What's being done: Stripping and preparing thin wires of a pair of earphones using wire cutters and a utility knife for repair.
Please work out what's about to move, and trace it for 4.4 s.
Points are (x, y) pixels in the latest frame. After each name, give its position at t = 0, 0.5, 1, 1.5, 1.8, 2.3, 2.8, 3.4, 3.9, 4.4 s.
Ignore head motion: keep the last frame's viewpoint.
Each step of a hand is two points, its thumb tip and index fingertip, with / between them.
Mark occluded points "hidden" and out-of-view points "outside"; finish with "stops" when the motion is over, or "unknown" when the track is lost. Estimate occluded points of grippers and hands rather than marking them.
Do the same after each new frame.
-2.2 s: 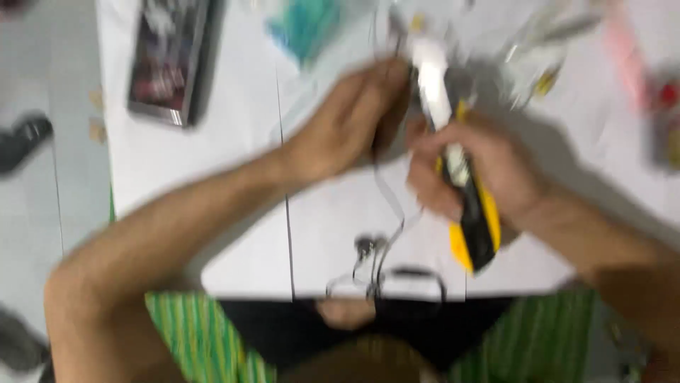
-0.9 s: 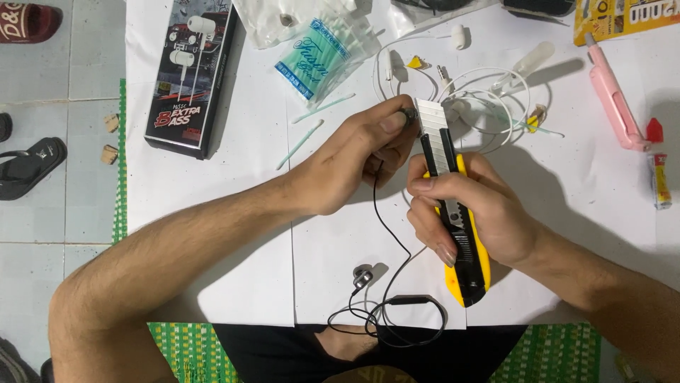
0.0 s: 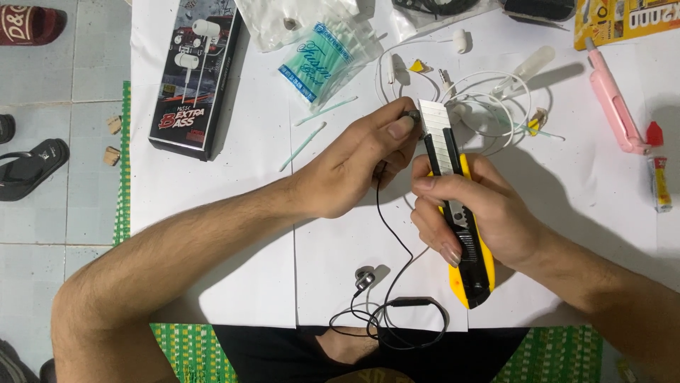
left hand: (399, 123)/(412, 149) (398, 123)/(416, 152) (399, 133)/(406, 159) (397, 119)/(403, 157) (395, 118)/(400, 156) (387, 136)/(400, 159) (385, 144)/(397, 158) (390, 142)/(401, 161) (393, 135)/(407, 158) (394, 121)/(401, 155)
right hand: (427, 186)/(411, 191) (423, 185)/(407, 191) (423, 189)/(420, 205) (427, 181)/(434, 201) (426, 185)/(434, 204) (421, 196)/(411, 213) (421, 196)/(411, 214) (423, 196)/(418, 212) (428, 190)/(419, 209) (432, 188)/(442, 207)

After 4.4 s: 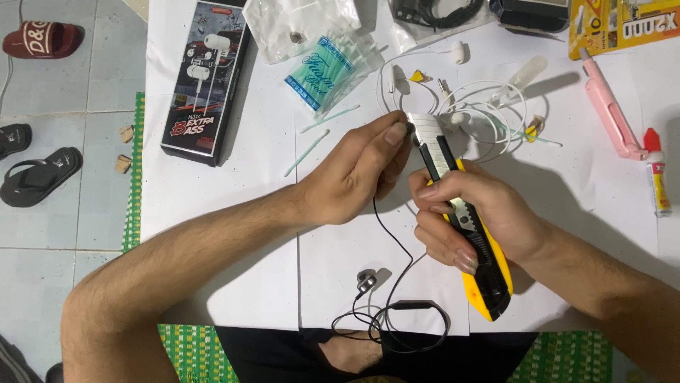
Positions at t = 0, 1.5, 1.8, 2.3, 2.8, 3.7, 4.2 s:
yellow and black utility knife: (463, 216) (458, 216) (458, 217) (464, 219) (462, 208) (498, 150) (500, 150)
black wired earphones: (412, 260) (413, 252) (416, 253) (414, 253) (404, 253) (411, 267) (396, 254)
left hand: (395, 129)/(402, 162) (404, 137)/(405, 169) (405, 136)/(412, 168) (401, 143)/(403, 172) (397, 127)/(399, 157) (422, 168)/(431, 165) (418, 156)/(425, 150)
right hand: (431, 194)/(441, 212) (429, 194)/(432, 211) (429, 192)/(429, 210) (434, 195)/(434, 212) (429, 182)/(448, 204) (454, 139)/(449, 120) (447, 142)/(446, 130)

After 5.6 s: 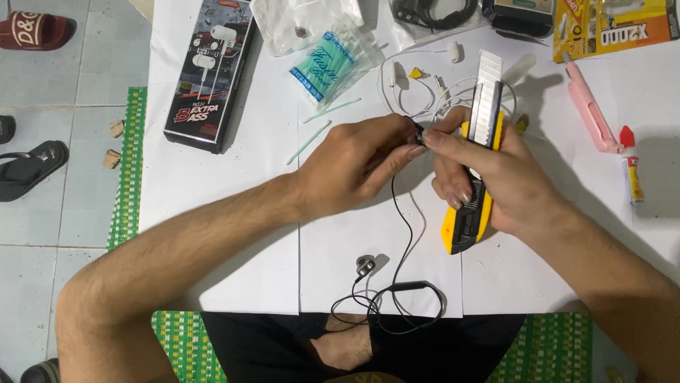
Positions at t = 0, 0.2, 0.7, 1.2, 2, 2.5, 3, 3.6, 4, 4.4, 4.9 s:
yellow and black utility knife: (477, 157) (475, 158) (463, 180) (450, 190) (452, 199) (447, 204) (445, 201) (448, 201) (448, 203) (447, 206) (445, 210)
left hand: (417, 160)/(414, 150) (414, 157)/(409, 152) (413, 146)/(403, 144) (406, 144)/(400, 143) (406, 153)/(406, 144) (402, 139)/(401, 137) (400, 140)/(403, 145) (402, 142)/(403, 146) (402, 143)/(403, 146) (407, 151)/(411, 140) (403, 135)/(404, 128)
right hand: (437, 141)/(435, 136) (436, 140)/(434, 132) (430, 181)/(436, 180) (418, 188)/(425, 191) (420, 189)/(426, 200) (416, 186)/(420, 194) (414, 187)/(424, 201) (417, 188)/(425, 200) (418, 188)/(424, 197) (418, 190)/(427, 206) (414, 194)/(416, 202)

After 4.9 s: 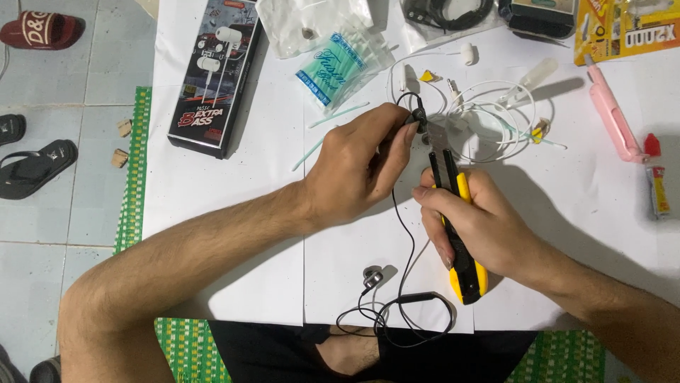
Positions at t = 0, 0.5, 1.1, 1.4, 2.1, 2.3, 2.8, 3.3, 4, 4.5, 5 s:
left hand: (411, 136)/(413, 129) (412, 145)/(410, 138) (409, 158)/(407, 152) (411, 155)/(410, 153) (411, 145)/(408, 152) (411, 148)/(407, 151) (407, 150)/(403, 166) (405, 150)/(399, 179) (411, 142)/(411, 156) (411, 140)/(410, 158) (413, 142)/(412, 162)
right hand: (422, 196)/(423, 204) (423, 199)/(425, 209) (422, 203)/(432, 221) (421, 202)/(456, 227) (421, 198)/(455, 220) (420, 201)/(455, 225) (421, 200)/(456, 232) (422, 200)/(456, 237) (422, 196)/(457, 228) (424, 198)/(459, 228) (424, 201)/(462, 230)

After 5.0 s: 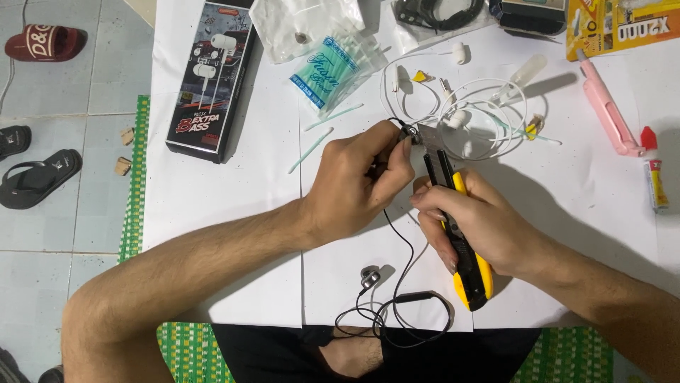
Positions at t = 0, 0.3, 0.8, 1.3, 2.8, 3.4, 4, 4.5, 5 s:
left hand: (403, 140)/(403, 160) (404, 136)/(403, 156) (393, 130)/(404, 154) (400, 139)/(403, 158) (405, 158)/(407, 174) (397, 168)/(400, 168) (396, 157)/(400, 158) (398, 163)/(398, 168) (395, 159)/(398, 165)
right hand: (417, 198)/(455, 227) (417, 199)/(453, 225) (413, 202)/(446, 232) (414, 204)/(450, 232) (419, 206)/(428, 229) (416, 213)/(445, 247) (416, 205)/(443, 233) (416, 209)/(446, 233) (416, 204)/(446, 226)

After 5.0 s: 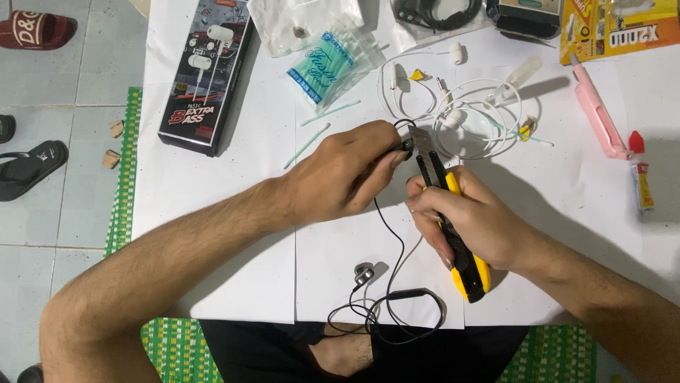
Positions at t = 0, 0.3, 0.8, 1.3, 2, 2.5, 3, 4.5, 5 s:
yellow and black utility knife: (446, 214) (448, 214) (455, 212) (463, 190) (460, 191) (459, 192) (455, 205) (453, 211) (456, 214)
black wired earphones: (404, 246) (403, 243) (404, 245) (411, 251) (413, 254) (415, 255) (415, 253) (414, 247) (415, 244)
left hand: (395, 155)/(397, 161) (395, 148)/(398, 156) (392, 153)/(395, 163) (391, 167)/(396, 175) (395, 181)/(396, 182) (394, 179)/(397, 183) (399, 153)/(396, 169) (401, 139)/(396, 155) (402, 150)/(391, 159)
right hand: (414, 201)/(445, 223) (415, 200)/(445, 223) (419, 195)/(442, 224) (435, 159)/(425, 154) (425, 169)/(420, 164) (425, 170)/(420, 169) (421, 192)/(421, 193) (423, 194)/(424, 207) (425, 191)/(422, 202)

